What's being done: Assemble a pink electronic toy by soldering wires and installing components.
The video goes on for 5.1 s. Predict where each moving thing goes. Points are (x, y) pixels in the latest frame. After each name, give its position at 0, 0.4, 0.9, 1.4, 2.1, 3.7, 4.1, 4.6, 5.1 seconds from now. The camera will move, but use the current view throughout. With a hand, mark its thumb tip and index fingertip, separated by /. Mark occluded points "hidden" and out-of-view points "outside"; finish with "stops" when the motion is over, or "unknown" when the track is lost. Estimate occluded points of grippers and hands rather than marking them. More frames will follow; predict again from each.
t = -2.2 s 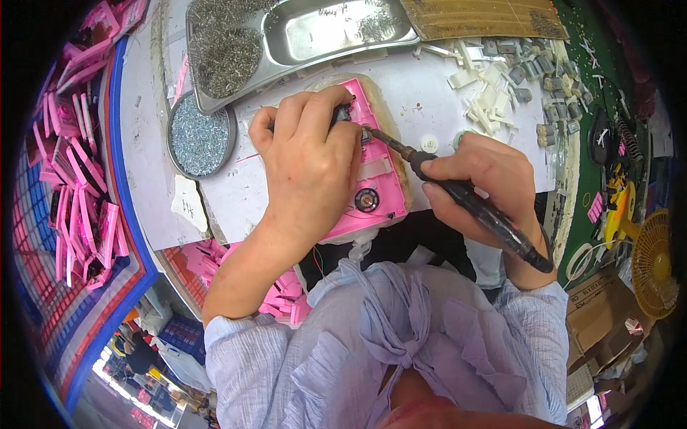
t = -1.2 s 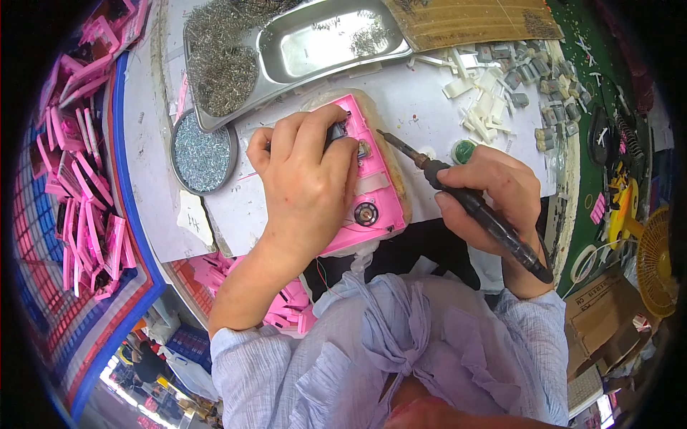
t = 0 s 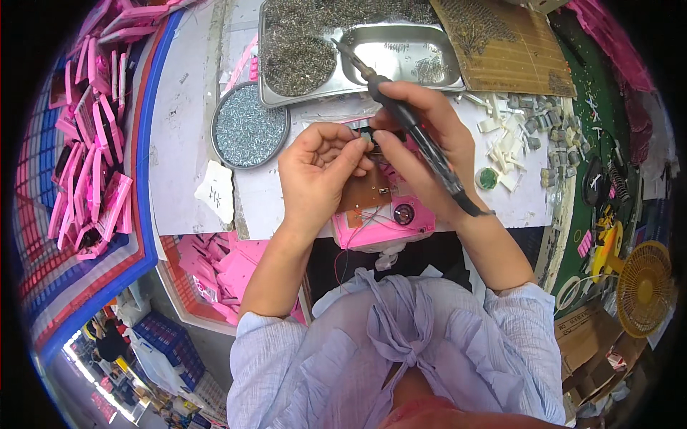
black soldering iron: (408, 122) (410, 123) (401, 122) (405, 152) (457, 206) (446, 196) (442, 192) (445, 191) (470, 199)
short red wire: (362, 139) (360, 138) (359, 142) (372, 153) (368, 151) (361, 157) stops
left hand: (359, 142)/(354, 135) (357, 142)/(358, 138) (357, 145)/(357, 143) (367, 158)/(360, 155) stops
right hand: (384, 136)/(382, 92) (383, 135)/(385, 92) (373, 138)/(375, 94) (397, 170)/(394, 141) (442, 203)/(452, 188) (437, 198)/(437, 185) (430, 196)/(432, 179) (435, 193)/(435, 179) (458, 202)/(471, 186)

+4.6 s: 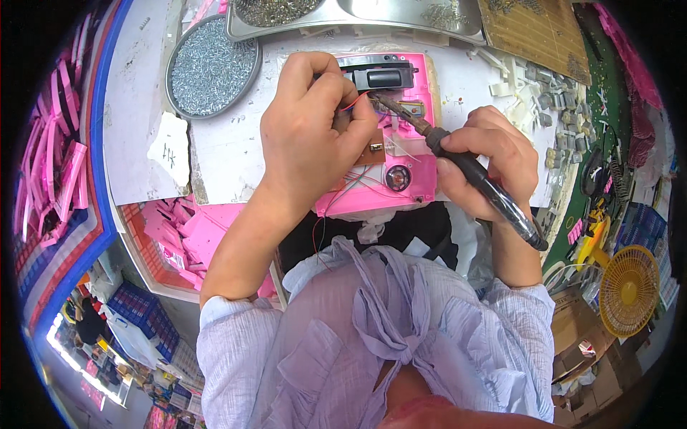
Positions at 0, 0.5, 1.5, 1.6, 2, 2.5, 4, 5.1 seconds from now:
black soldering iron: (458, 157) (487, 172) (510, 163) (507, 162) (458, 162) (433, 166) (472, 154) (486, 220)
short red wire: (353, 103) (352, 102) (370, 98) stops
left hand: (359, 99)/(347, 97) (356, 100)/(347, 100) (366, 168)/(384, 157) (365, 169)/(385, 158) (373, 171)/(384, 159) (374, 163)/(382, 150) (393, 158)/(406, 143) (380, 165)/(392, 155)
right hand: (442, 157)/(450, 141) (470, 173)/(493, 156) (493, 171)/(517, 148) (486, 167)/(510, 146) (415, 188)/(439, 150) (399, 180)/(414, 150) (428, 166)/(458, 139) (467, 218)/(470, 200)

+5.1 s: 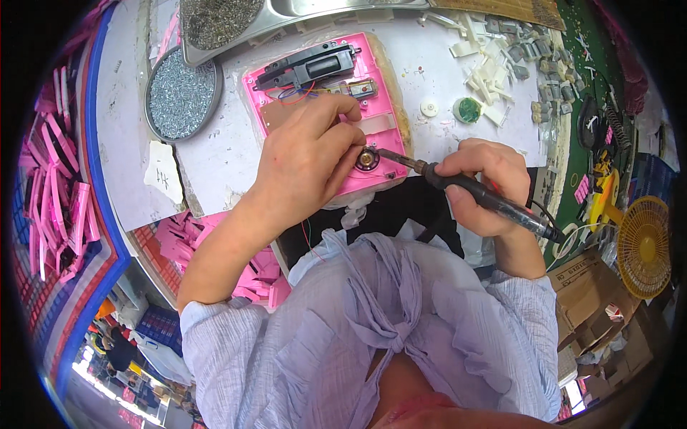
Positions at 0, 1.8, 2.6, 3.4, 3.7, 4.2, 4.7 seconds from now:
black soldering iron: (466, 186) (472, 180) (471, 180) (550, 198) (618, 220) (639, 246) (625, 147)
brown circuit board: (281, 116) (281, 116) (281, 116) (281, 116) (281, 116) (281, 116) (305, 128)
left hand: (350, 150)/(357, 137) (348, 155)/(358, 140) (356, 154)/(363, 142) (353, 157)/(363, 143) (342, 168)/(358, 157) (352, 165)/(347, 148) (328, 165)/(330, 145)
right hand: (446, 187)/(442, 167) (462, 191)/(461, 168) (453, 190)/(449, 168) (539, 184)/(538, 156) (571, 194)/(571, 169) (634, 197)/(634, 191) (591, 160)/(593, 152)

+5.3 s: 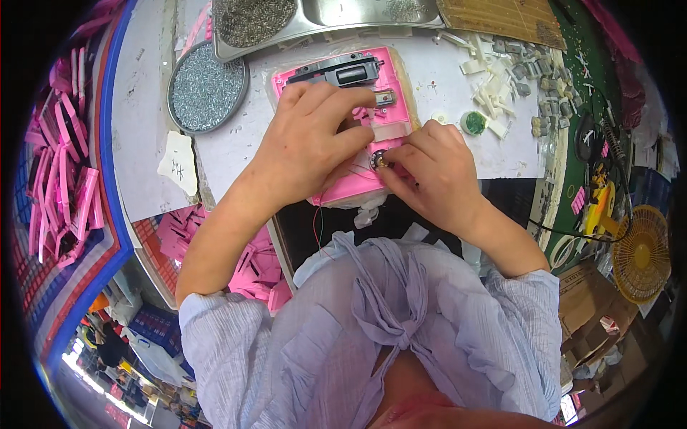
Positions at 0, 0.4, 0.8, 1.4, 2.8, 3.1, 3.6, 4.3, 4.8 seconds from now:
left hand: (352, 148)/(366, 135) (354, 143)/(368, 131) (362, 142)/(376, 127) (349, 121)/(359, 99) (364, 122)/(379, 102) (345, 114)/(360, 94) (338, 145)/(347, 132) (345, 145)/(351, 133) (346, 141)/(351, 123)
right hand: (386, 172)/(395, 162) (388, 170)/(397, 161) (388, 171)/(397, 163) (399, 121)/(411, 112) (400, 97)/(417, 100) (397, 118)/(415, 113) (379, 147)/(390, 143) (381, 148)/(390, 145) (372, 141)/(384, 138)

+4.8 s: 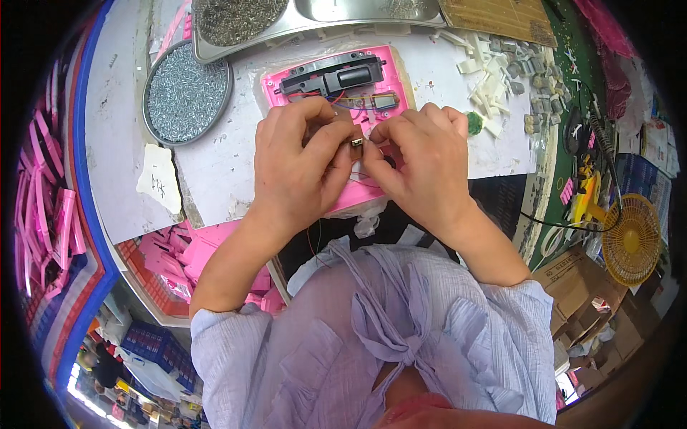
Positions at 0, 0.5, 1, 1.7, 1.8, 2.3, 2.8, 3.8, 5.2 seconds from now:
small round speaker: (389, 162) (383, 168) (383, 167) (400, 136) (401, 136) (393, 162) (380, 167) stops
brown circuit board: (336, 134) (338, 140) hidden hidden hidden hidden (331, 137) hidden (314, 134)
left hand: (344, 147)/(351, 128) (345, 149)/(353, 135) (356, 156)/(374, 139) (363, 126)/(374, 112) (362, 128)/(373, 113) (353, 142)/(370, 127) (327, 169)/(344, 149) (362, 160)/(370, 148) (323, 171)/(346, 156)
right hand: (371, 146)/(384, 143) (390, 170)/(404, 155) (386, 175)/(399, 170) (403, 144)/(419, 139) (405, 145)/(421, 140) (398, 163)/(411, 162) (390, 171)/(399, 168) (390, 177)/(397, 164) (567, 2)/outside

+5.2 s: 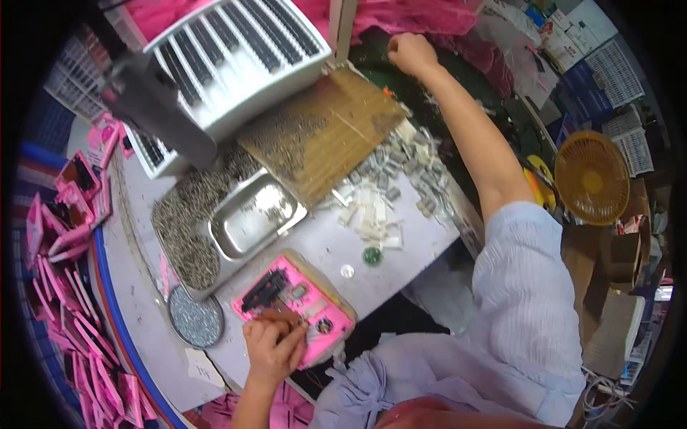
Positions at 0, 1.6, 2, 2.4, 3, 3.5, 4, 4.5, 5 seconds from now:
pink toy back cover: hidden (162, 308) (199, 328) (205, 327) (209, 324) (230, 300) (288, 308) stops
brown circuit board: (281, 319) (274, 345) (274, 345) (274, 345) (274, 345) (274, 345) hidden hidden hidden
left hand: (298, 339)/(302, 327) (141, 333)/(124, 299) (192, 366)/(178, 346) (202, 365)/(185, 348) (206, 362)/(191, 345) (218, 334)/(199, 309) (292, 337)/(245, 315) (296, 340)/(252, 317) (295, 346)/(261, 328)

